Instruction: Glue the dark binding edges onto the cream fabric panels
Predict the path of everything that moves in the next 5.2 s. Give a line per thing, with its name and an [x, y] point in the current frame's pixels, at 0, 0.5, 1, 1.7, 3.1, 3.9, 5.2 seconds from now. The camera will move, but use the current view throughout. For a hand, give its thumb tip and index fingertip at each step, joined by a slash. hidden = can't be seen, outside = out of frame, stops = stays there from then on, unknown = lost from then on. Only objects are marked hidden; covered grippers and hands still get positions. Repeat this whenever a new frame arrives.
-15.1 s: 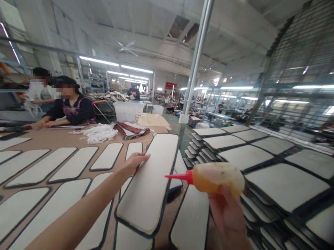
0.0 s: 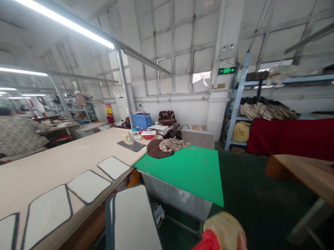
glue squeeze bottle with red nozzle: hidden hidden hidden [203, 146] [185, 128] [164, 122] [168, 126]
stack of dark-edged cream panels: hidden [171, 175] [171, 171] [173, 168] [169, 156] stops
cream panel with dark edging: hidden hidden hidden hidden [166, 155] [140, 142] [133, 147]

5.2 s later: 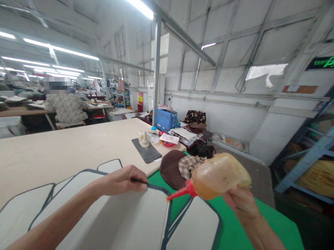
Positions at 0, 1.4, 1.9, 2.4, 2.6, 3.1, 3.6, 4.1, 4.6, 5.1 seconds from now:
glue squeeze bottle with red nozzle: [217, 176] [215, 193] [215, 190] [213, 185] [211, 178] [203, 174] [198, 179] [199, 183] [203, 188] [206, 195]
cream panel with dark edging: [112, 219] [107, 237] [113, 222] [123, 211] [127, 206] [128, 211] [125, 215] [125, 217] [128, 214] [129, 213]
left hand: [150, 188]/[141, 196] [139, 184]/[133, 191] [133, 175]/[130, 183] [130, 175]/[127, 177] [132, 174]/[127, 178] [127, 178]/[128, 181] [126, 176]/[125, 181] [132, 171]/[129, 175] [138, 163]/[136, 166] [137, 159]/[138, 161]
right hand: [228, 183]/[220, 154] [227, 200]/[209, 168] [228, 199]/[218, 169] [220, 193]/[224, 172] [217, 186]/[221, 165] [209, 177]/[212, 164] [205, 181]/[206, 166] [206, 187]/[206, 170] [212, 193]/[212, 176] [216, 201]/[210, 173]

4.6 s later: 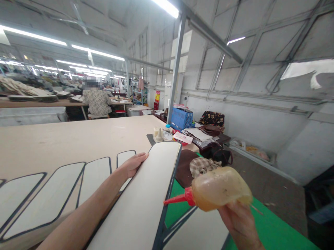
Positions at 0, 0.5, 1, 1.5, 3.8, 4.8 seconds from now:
glue squeeze bottle with red nozzle: [218, 189] [220, 196] [220, 202] [221, 202] [182, 181] [220, 154]
cream panel with dark edging: [142, 198] [142, 198] [143, 195] [142, 188] [164, 160] hidden
left hand: [153, 155]/[151, 158] [153, 152]/[153, 153] [149, 150]/[151, 152] [143, 148]/[146, 149] [146, 172]/[147, 165] unknown
right hand: [228, 195]/[229, 178] [232, 203]/[227, 175] [231, 209]/[220, 179] [230, 210]/[221, 182] [195, 180]/[188, 172] [231, 152]/[230, 143]

